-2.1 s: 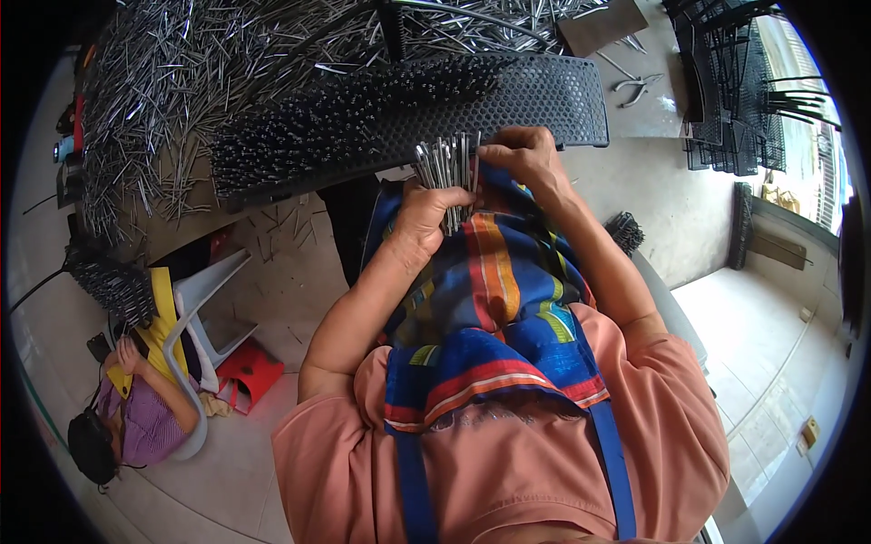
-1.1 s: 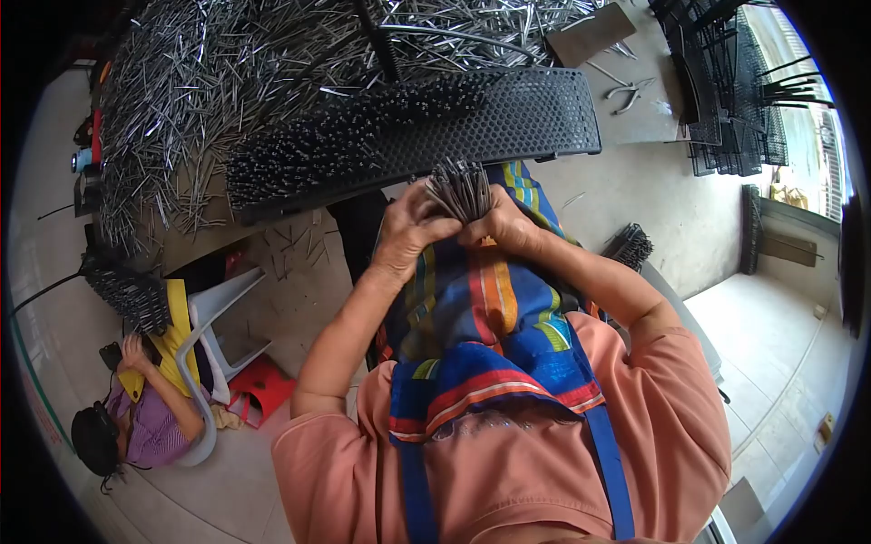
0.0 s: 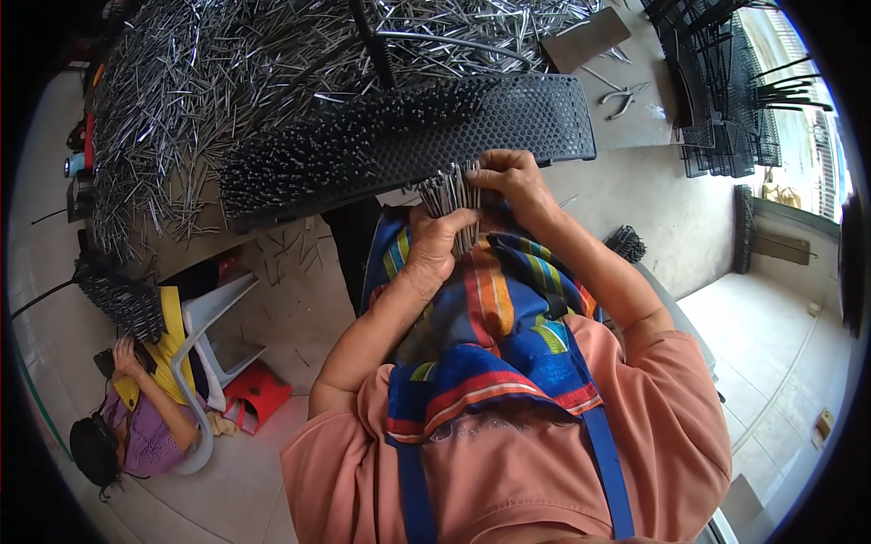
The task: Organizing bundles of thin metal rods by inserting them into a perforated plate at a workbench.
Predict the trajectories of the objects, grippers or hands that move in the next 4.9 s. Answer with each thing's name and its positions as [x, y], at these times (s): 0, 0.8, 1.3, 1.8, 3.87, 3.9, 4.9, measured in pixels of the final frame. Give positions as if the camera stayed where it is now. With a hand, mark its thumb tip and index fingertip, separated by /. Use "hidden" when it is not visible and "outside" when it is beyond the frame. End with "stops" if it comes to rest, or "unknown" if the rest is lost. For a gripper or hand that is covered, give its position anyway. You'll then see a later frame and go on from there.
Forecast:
bundle of thin metal rods: [453, 201] [452, 216] [449, 213] [440, 210] [404, 218] stops
left hand: [477, 215]/[474, 187] [472, 230]/[475, 210] [469, 227]/[468, 211] [462, 222]/[457, 199] [429, 231]/[424, 206] [432, 231]/[427, 205] [430, 222]/[428, 202]
right hand: [470, 171]/[473, 177] [506, 113]/[502, 106] [491, 114]/[488, 105] [474, 154]/[477, 151] [416, 190]/[421, 182] [419, 197]/[425, 190] [420, 129]/[417, 121]

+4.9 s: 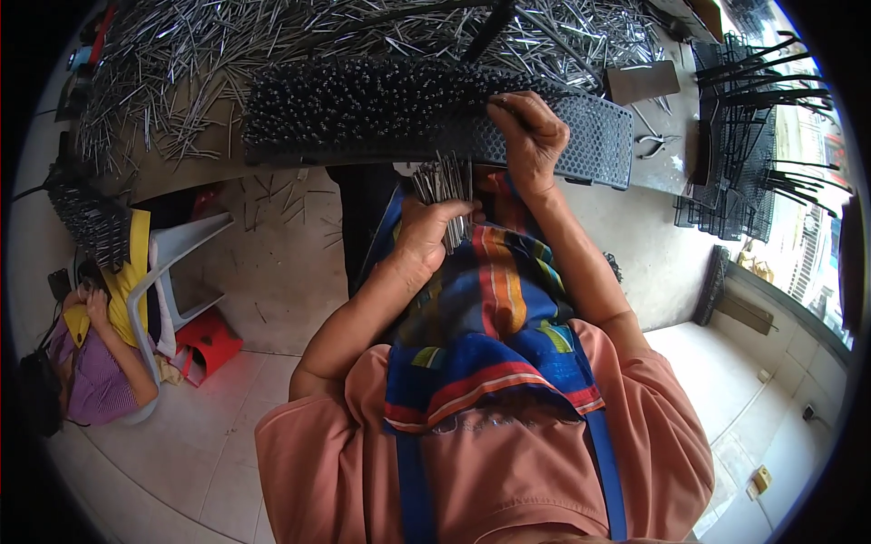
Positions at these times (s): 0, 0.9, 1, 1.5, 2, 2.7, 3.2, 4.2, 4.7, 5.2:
bundle of thin metal rods: [446, 192] [453, 194] [454, 192] [450, 205] [460, 201] [465, 197] [465, 194] [468, 192] [478, 189] [478, 191]
left hand: [471, 205]/[472, 184] [475, 208]/[473, 185] [475, 208]/[473, 185] [472, 224]/[471, 203] [479, 223]/[481, 200] [489, 209]/[491, 186] [486, 211]/[486, 187] [491, 209]/[489, 182] [497, 207]/[498, 185] [501, 207]/[503, 188]
right hand: [495, 111]/[496, 103] [466, 107]/[466, 97] [477, 112]/[481, 103] [521, 123]/[524, 123] [507, 112]/[512, 105] [496, 175]/[501, 182] [530, 118]/[534, 111] [544, 134]/[541, 138] [546, 122]/[548, 115] [541, 121]/[543, 111]

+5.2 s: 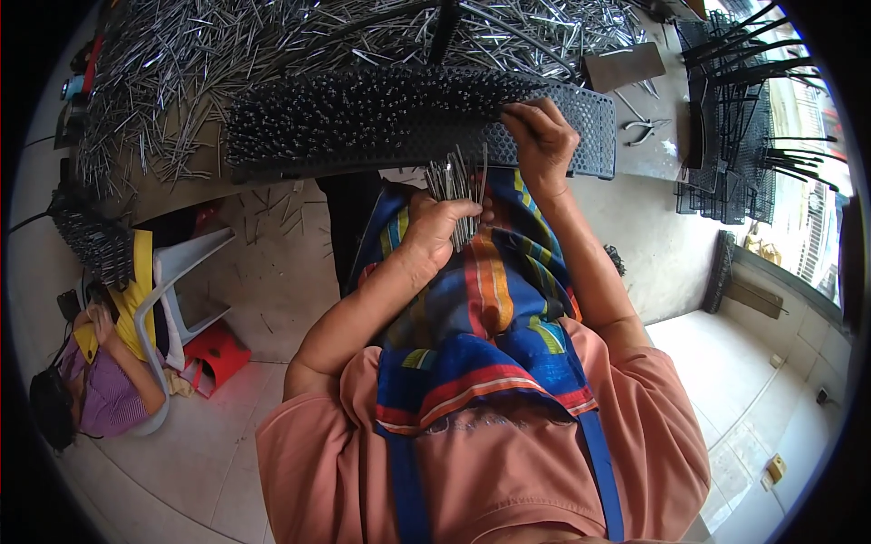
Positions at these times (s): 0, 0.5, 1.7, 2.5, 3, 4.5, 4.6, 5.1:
bundle of thin metal rods: [455, 192] [458, 191] [458, 197] [438, 208] [437, 208] [419, 206] stops
single thin metal rod: hidden hidden [495, 196] [533, 120] [523, 119] hidden hidden hidden
left hand: [478, 206]/[480, 187] [479, 206]/[480, 185] [483, 217]/[485, 190] [460, 221]/[462, 208] [460, 217]/[461, 208] [448, 215]/[446, 199] [447, 216]/[444, 200] [437, 211]/[436, 194]
right hand: [511, 115]/[512, 105] [508, 112]/[509, 103] [497, 169]/[501, 174] [554, 117]/[556, 114] [538, 116]/[542, 110] [475, 138]/[478, 138] [463, 123]/[466, 118] [438, 118]/[441, 109]

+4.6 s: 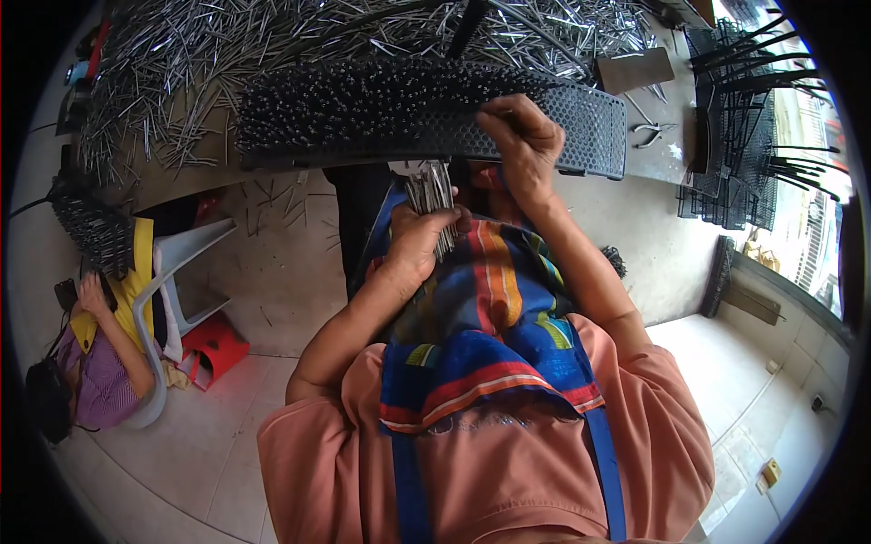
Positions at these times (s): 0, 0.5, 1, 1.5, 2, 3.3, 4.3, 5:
bundle of thin metal rods: [433, 200] [429, 195] [431, 194] [426, 192] [427, 192] [449, 193] [446, 186] [457, 195]
left hand: [459, 210]/[456, 194] [450, 205]/[449, 188] [455, 206]/[456, 191] [449, 200]/[449, 183] [454, 198]/[453, 180] [470, 203]/[473, 185] [467, 194]/[468, 180] [481, 206]/[484, 185]
right hand: [481, 117]/[485, 113] [456, 112]/[459, 103] [454, 111]/[455, 101] [455, 109]/[453, 100] [478, 135]/[479, 132] [470, 170]/[473, 170] [482, 114]/[484, 104] [492, 165]/[491, 167]

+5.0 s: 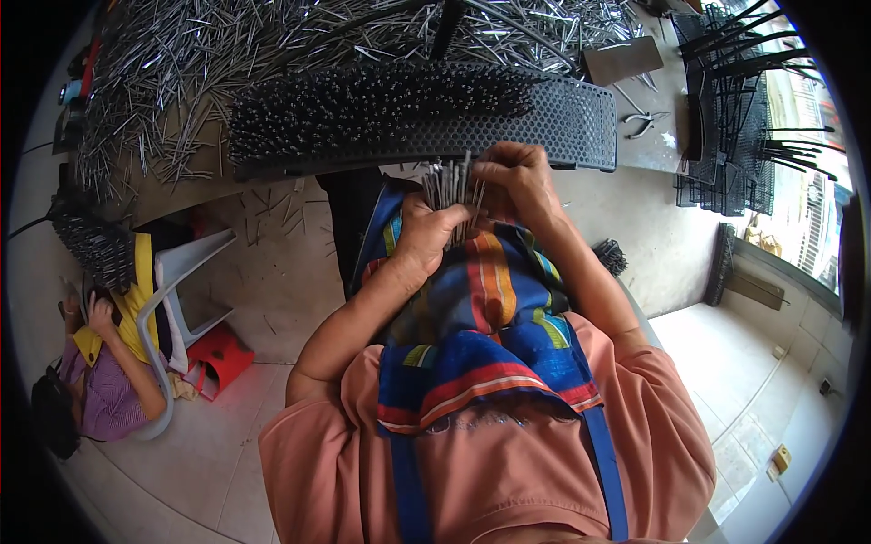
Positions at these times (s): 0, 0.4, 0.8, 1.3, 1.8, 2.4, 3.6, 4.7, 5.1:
bundle of thin metal rods: [448, 194] [446, 187] [445, 189] [453, 190] [452, 191] [451, 191] [451, 195] [413, 195] [422, 201]
left hand: [472, 204]/[474, 183] [471, 197]/[472, 175] [471, 197]/[470, 174] [479, 199]/[480, 176] [473, 203]/[476, 179] [474, 204]/[475, 177] [471, 205]/[475, 185] [439, 204]/[438, 190] [450, 209]/[449, 189]
right hand: [481, 163]/[480, 165] [507, 109]/[507, 102] [494, 119]/[495, 108] [481, 154]/[485, 153] [528, 108]/[528, 103] [511, 121]/[513, 111] [471, 171]/[474, 177] [422, 123]/[427, 113] [441, 169]/[443, 167]

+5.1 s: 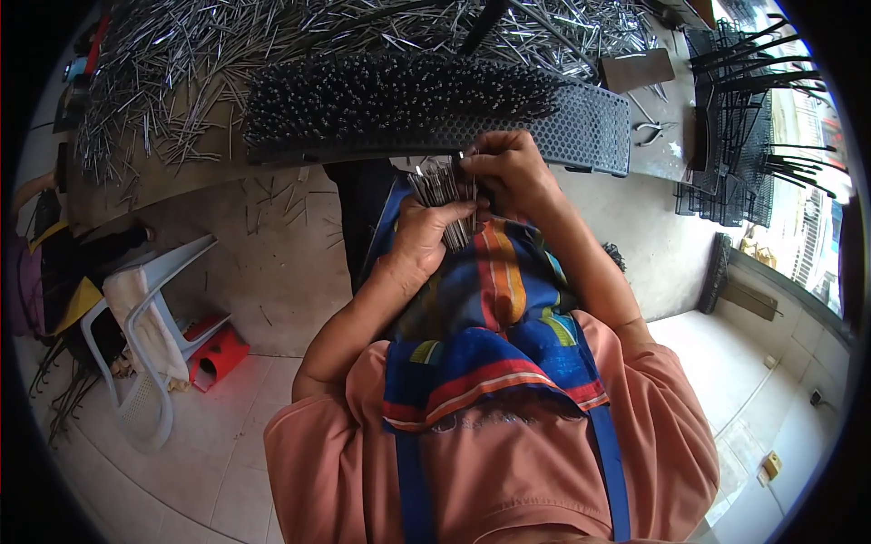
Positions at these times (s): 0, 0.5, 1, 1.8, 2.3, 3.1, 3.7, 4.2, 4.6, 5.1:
bundle of thin metal rods: [442, 194] [449, 211] [446, 196] [440, 188] [452, 207] [448, 189] [461, 209] [455, 201] [457, 187] [455, 190]
single thin metal rod: hidden hidden hidden hidden hidden hidden hidden hidden [478, 177] [502, 175]
left hand: [471, 204]/[470, 184] [463, 221]/[467, 205] [468, 205]/[467, 189] [470, 194]/[469, 176] [468, 217]/[473, 198] [472, 197]/[471, 181] [474, 219]/[479, 203] [475, 211]/[479, 193] [478, 196]/[482, 176] [481, 198]/[484, 180]
right hand: [464, 163]/[466, 162] [494, 109]/[496, 104] [486, 110]/[487, 101] [476, 151]/[479, 147] [508, 112]/[511, 106] [490, 116]/[492, 106] [524, 118]/[527, 112] [510, 121]/[511, 112] [501, 115]/[503, 104] [516, 148]/[516, 149]

